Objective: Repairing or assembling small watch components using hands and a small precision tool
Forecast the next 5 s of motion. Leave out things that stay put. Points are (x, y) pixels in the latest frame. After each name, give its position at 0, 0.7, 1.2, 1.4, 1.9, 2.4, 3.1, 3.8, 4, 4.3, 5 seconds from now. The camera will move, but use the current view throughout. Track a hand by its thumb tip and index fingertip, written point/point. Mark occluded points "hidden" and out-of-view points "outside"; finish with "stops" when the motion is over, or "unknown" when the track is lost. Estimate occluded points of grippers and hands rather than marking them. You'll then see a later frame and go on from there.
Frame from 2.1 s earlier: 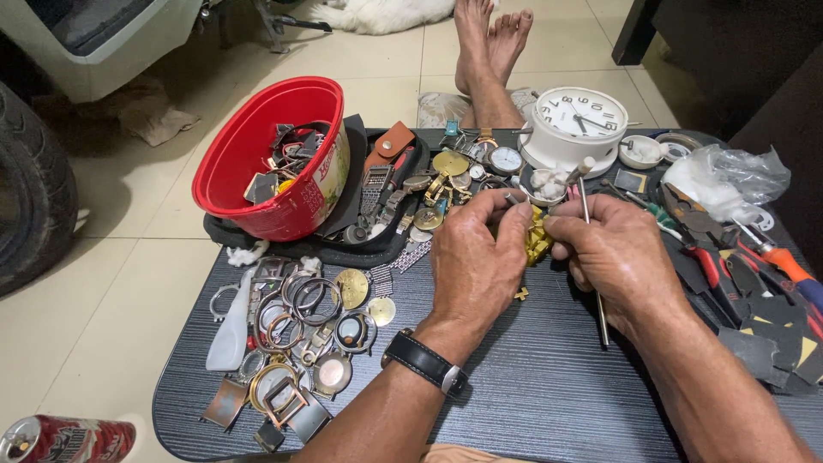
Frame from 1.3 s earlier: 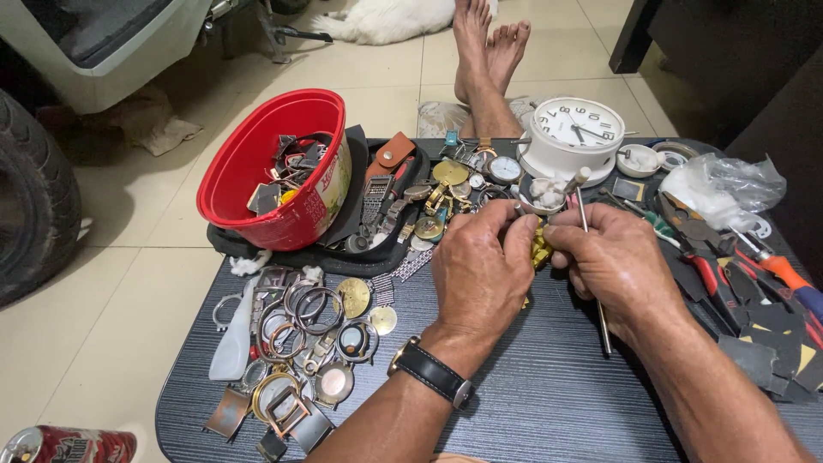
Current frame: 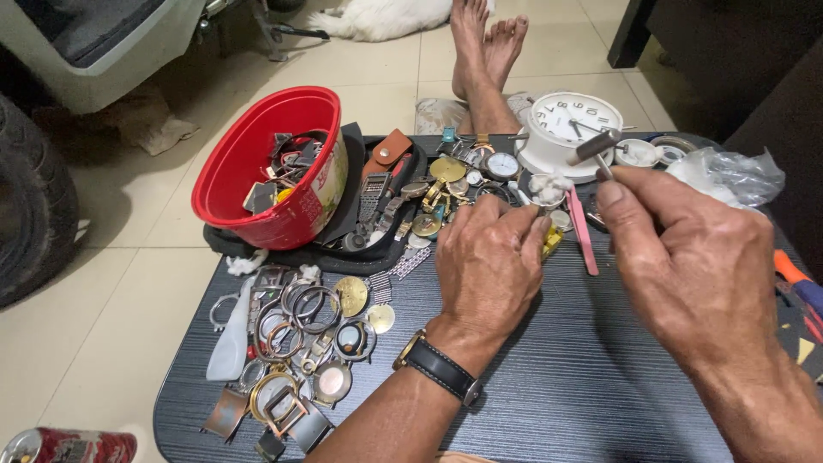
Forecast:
small metal hammer: (604, 170) (598, 186) (567, 237) (568, 237) (602, 225) (613, 227) (606, 231) (615, 230) (612, 230) (614, 228) (655, 221)
yellow watch band holder block: (550, 240) (550, 240) (546, 239) (544, 237) (547, 239) (545, 234) (541, 218) (545, 221) (542, 215) (548, 214) (567, 214)
thin metal pin punch: hidden hidden hidden hidden hidden (503, 206) (494, 221) hidden hidden hidden hidden
left hand: (543, 222)/(536, 218) (541, 227)/(535, 218) (530, 227)/(523, 227) (526, 222)/(518, 223) (529, 218)/(520, 226) (512, 224)/(501, 195) (517, 226)/(506, 215) (518, 230)/(516, 239) (532, 239)/(521, 237) (535, 236)/(527, 236) (520, 241)/(520, 236)
right hand: (619, 196)/(617, 177) (593, 204)/(577, 229) (553, 268)/(553, 244) (538, 271)/(549, 245) (567, 233)/(559, 236) (573, 235)/(572, 218) (555, 252)/(568, 214) (562, 245)/(574, 215) (561, 243)/(569, 218) (558, 242)/(573, 217) (603, 224)/(607, 207)

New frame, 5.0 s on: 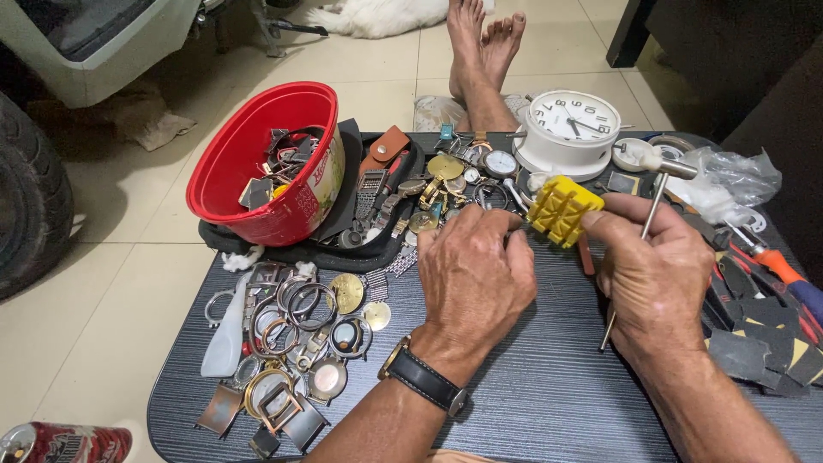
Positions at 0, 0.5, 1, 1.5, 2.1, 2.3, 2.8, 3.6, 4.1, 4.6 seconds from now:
small metal hammer: (651, 219) (665, 218) (659, 217) (667, 212) (711, 225) (708, 227) (702, 221) (571, 216) (591, 232) (581, 234)
yellow watch band holder block: (563, 211) (575, 213) (568, 218) (575, 220) (618, 221) (615, 220) (618, 224) (629, 221) stops
thin metal pin punch: hidden hidden hidden hidden hidden hidden hidden (454, 200) (450, 207) (447, 249)
small gold watch with steel back: hidden (481, 274) (487, 254) (493, 234) stops
left hand: (516, 238)/(515, 233) (498, 296)/(477, 304) (516, 280)/(500, 284) (517, 268)/(500, 265) (527, 263)/(513, 246) (545, 278)/(523, 281) (524, 243)/(501, 257) (467, 206)/(471, 200) (456, 215)/(452, 206) (458, 252)/(455, 241)
right hand: (599, 221)/(603, 205) (618, 214)/(619, 202) (613, 214)/(609, 205) (622, 212)/(619, 204) (663, 219)/(665, 217) (658, 221)/(662, 219) (665, 222)/(665, 231) (578, 240)/(578, 234) (609, 261)/(596, 234) (614, 267)/(592, 251)

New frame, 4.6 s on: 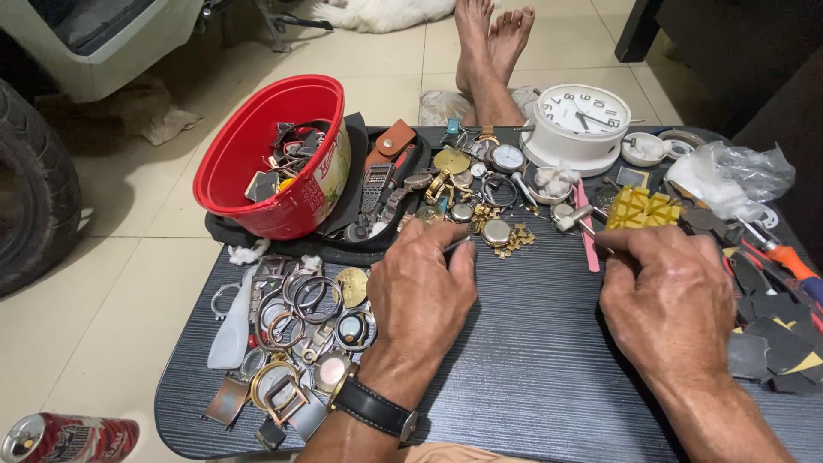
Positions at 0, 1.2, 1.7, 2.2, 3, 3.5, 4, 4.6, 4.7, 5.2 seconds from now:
small piece of dark sandpaper: (748, 355) (748, 355) (748, 355) (703, 324) (547, 270) (544, 266) (544, 265) (544, 237) (536, 244) (534, 250)
round brass watch dial: (451, 161) (451, 161) (451, 161) (451, 161) (451, 161) hidden hidden (536, 265) (529, 267) (522, 243)
left hand: (465, 248)/(462, 236) (468, 242)/(454, 232) (473, 240)/(460, 234) (475, 239)/(463, 236) (433, 193)/(429, 192) (459, 147)/(440, 136) (449, 147)/(447, 158) (520, 244)/(521, 241) (513, 240)/(515, 238) (510, 239)/(512, 233)
right hand: (624, 264)/(601, 247) (723, 278)/(727, 248) (708, 270)/(717, 250) (693, 343)/(702, 336) (551, 273)/(545, 255) (542, 270)/(539, 256) (541, 270)/(536, 255) (544, 240)/(548, 225) (537, 253)/(534, 234) (540, 261)/(548, 249)

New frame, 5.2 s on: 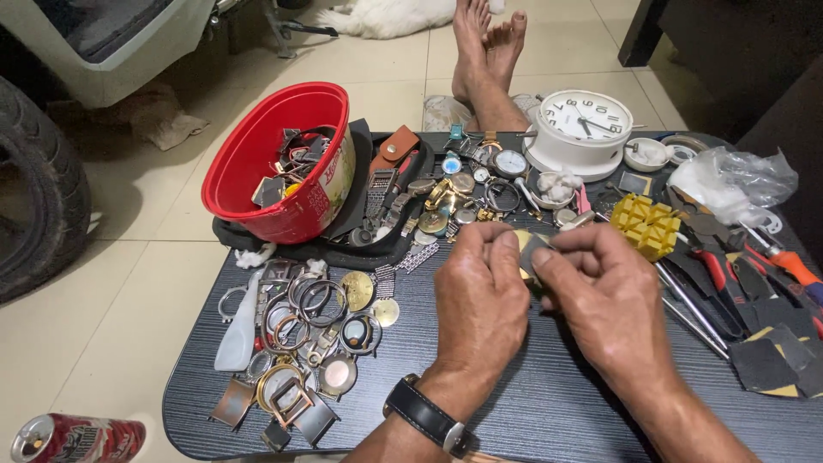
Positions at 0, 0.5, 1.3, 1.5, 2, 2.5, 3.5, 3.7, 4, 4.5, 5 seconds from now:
small piece of dark sandpaper: (535, 253) (544, 266) (556, 248) (544, 267) (560, 244) (553, 252) (559, 252) (549, 259) (551, 258) (555, 254) (544, 250)
round brass watch dial: (523, 247) (523, 252) (542, 261) (529, 253) (525, 246) (527, 250) (535, 253) (531, 246) (532, 253) (540, 239) (530, 244)
left hand: (512, 242)/(513, 237) (525, 252)/(511, 227) (524, 257)/(526, 245) (520, 249)/(515, 240) (517, 242)/(514, 228) (519, 248)/(513, 233) (525, 253)/(529, 244) (523, 250)/(521, 242) (524, 255)/(525, 247) (535, 247)/(535, 265) (523, 249)/(522, 242)
right hand: (541, 265)/(549, 252) (549, 250)/(552, 242) (566, 239)/(572, 221) (553, 262)/(561, 220) (567, 247)/(568, 227) (556, 244)/(569, 232) (562, 243)/(571, 224) (555, 251)/(567, 228) (557, 244)/(571, 224) (563, 243)/(569, 230) (553, 251)/(565, 228)

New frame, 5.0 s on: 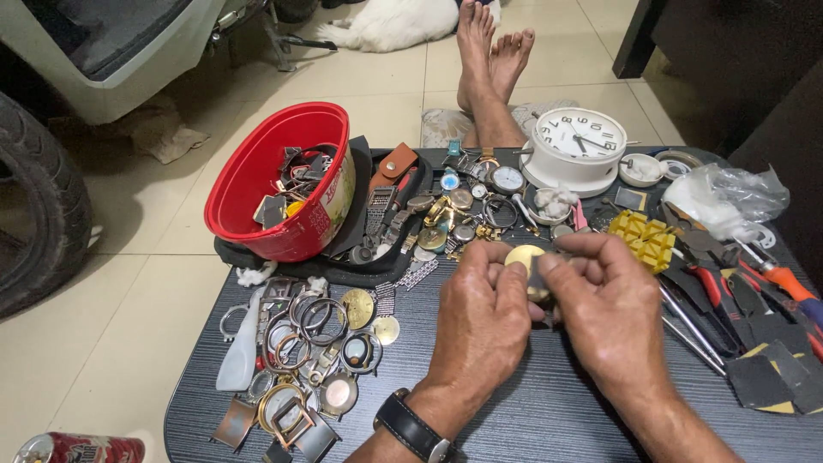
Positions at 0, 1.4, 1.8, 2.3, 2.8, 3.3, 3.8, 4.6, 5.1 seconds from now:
small piece of dark sandpaper: (540, 271) (552, 263) (555, 261) (541, 273) (543, 270) (567, 258) (528, 275) (546, 266) (548, 270)
left hand: (520, 271)/(519, 263) (528, 259)/(538, 279) (521, 275)/(531, 262) (509, 274)/(524, 260) (514, 267)/(523, 268) (512, 265)/(516, 260) (501, 263)/(504, 252) (525, 270)/(516, 252) (524, 268)/(523, 279)
right hand: (549, 271)/(561, 248) (564, 259)/(562, 233) (563, 258)/(567, 246) (549, 272)/(563, 244) (548, 268)/(562, 243) (579, 251)/(582, 229) (542, 272)/(537, 267) (553, 283)/(555, 238) (556, 268)/(568, 252)

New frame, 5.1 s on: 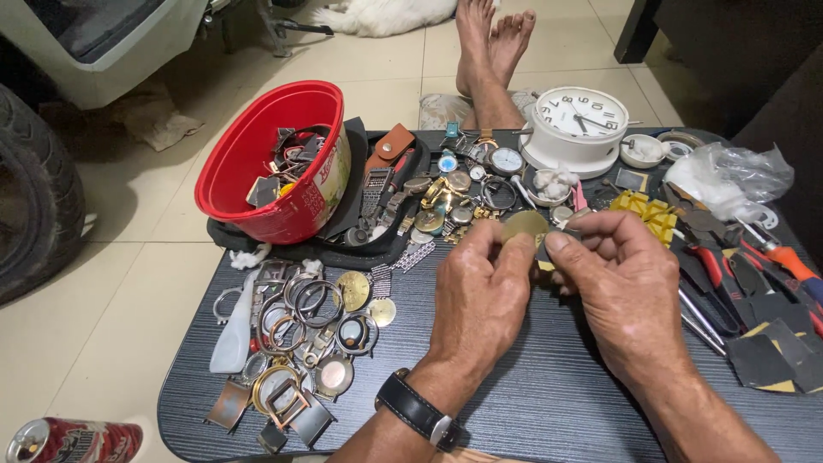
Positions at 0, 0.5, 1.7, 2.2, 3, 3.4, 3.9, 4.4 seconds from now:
round brass watch dial: (526, 233) (523, 236) (527, 243) (525, 248) (533, 254) (517, 234) (519, 249) (520, 245)
left hand: (524, 245)/(523, 258) (516, 245)/(513, 226) (522, 240)/(516, 241) (514, 247)/(519, 212) (522, 248)/(529, 257) (510, 245)/(481, 201) (510, 244)/(512, 236) (517, 248)/(515, 227)
right hand: (557, 246)/(569, 230) (539, 266)/(546, 241) (552, 244)/(562, 224) (566, 238)/(574, 215) (553, 245)/(567, 221) (561, 244)/(559, 228) (542, 255)/(553, 235) (549, 250)/(557, 215)

